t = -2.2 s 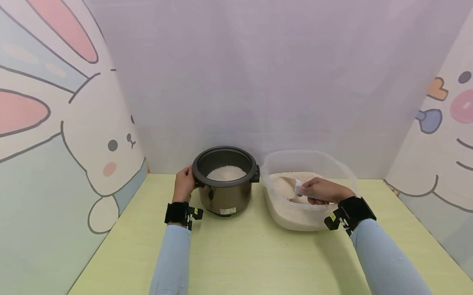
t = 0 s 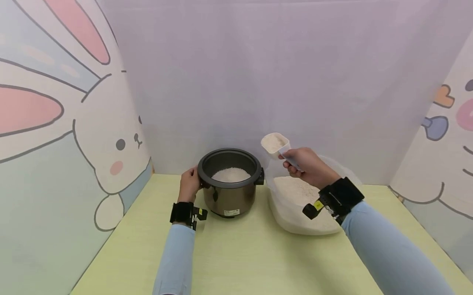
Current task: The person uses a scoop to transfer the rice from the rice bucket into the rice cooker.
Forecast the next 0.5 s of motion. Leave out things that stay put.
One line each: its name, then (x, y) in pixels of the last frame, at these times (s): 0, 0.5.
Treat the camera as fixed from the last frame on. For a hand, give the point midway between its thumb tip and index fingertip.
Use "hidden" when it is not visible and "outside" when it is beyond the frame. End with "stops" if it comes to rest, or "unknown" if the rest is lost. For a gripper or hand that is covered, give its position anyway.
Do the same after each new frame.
white plastic rice scoop: (276, 145) (261, 143)
right hand: (285, 156) (274, 155)

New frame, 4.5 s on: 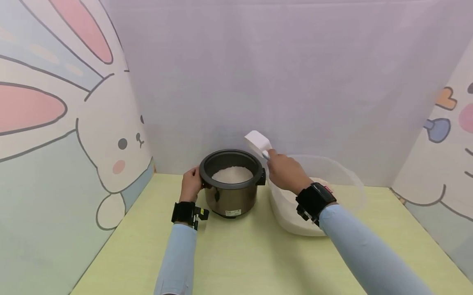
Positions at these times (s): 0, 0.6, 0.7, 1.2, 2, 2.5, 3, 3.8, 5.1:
white plastic rice scoop: (258, 143) (299, 162) (302, 165) (310, 174) (307, 186) (303, 190) (301, 192) (297, 194) (291, 189)
right hand: (272, 161) (310, 177) (314, 181) (320, 189) (319, 199) (314, 200) (313, 200) (306, 197) (305, 192)

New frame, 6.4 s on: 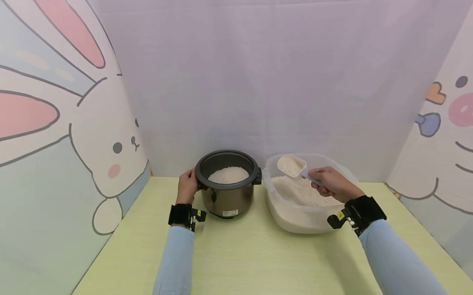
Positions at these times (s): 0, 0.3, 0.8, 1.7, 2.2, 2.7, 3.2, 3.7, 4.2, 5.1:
white plastic rice scoop: (293, 167) (293, 153) (266, 140) (241, 143) (243, 140) (249, 141) (237, 144) (231, 145) (235, 144) (240, 150)
right hand: (309, 175) (307, 162) (279, 149) (251, 156) (253, 155) (256, 156) (247, 159) (240, 159) (245, 160) (251, 163)

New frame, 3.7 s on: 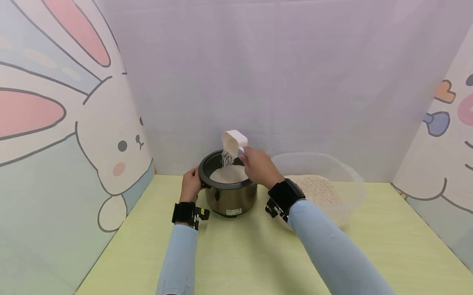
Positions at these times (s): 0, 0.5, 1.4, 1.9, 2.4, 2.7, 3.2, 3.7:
white plastic rice scoop: (235, 143) (239, 143) (244, 149) (241, 153) (242, 154) (258, 148) (294, 157) (312, 165)
right hand: (244, 158) (249, 159) (255, 162) (255, 165) (257, 167) (272, 164) (307, 172) (322, 180)

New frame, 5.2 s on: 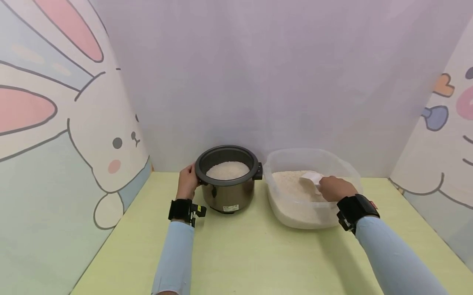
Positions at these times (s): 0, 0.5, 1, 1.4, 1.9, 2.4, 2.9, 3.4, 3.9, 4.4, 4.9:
white plastic rice scoop: (311, 181) (304, 186) (301, 188) (298, 190) (298, 190) (292, 186) (292, 185) (292, 175) (298, 164) (282, 142) (259, 134)
right hand: (322, 191) (315, 195) (310, 194) (311, 198) (310, 195) (309, 189) (308, 188) (312, 180) (317, 170) (298, 148) (274, 144)

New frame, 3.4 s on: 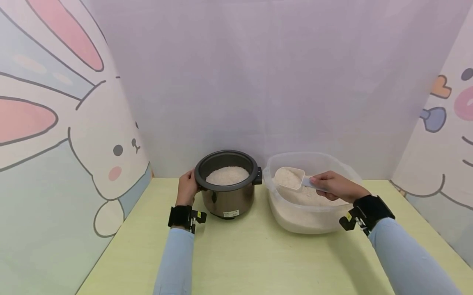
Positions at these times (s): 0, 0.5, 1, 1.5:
white plastic rice scoop: (292, 179) (298, 167) (280, 146) (258, 138)
right hand: (312, 184) (317, 174) (296, 152) (273, 148)

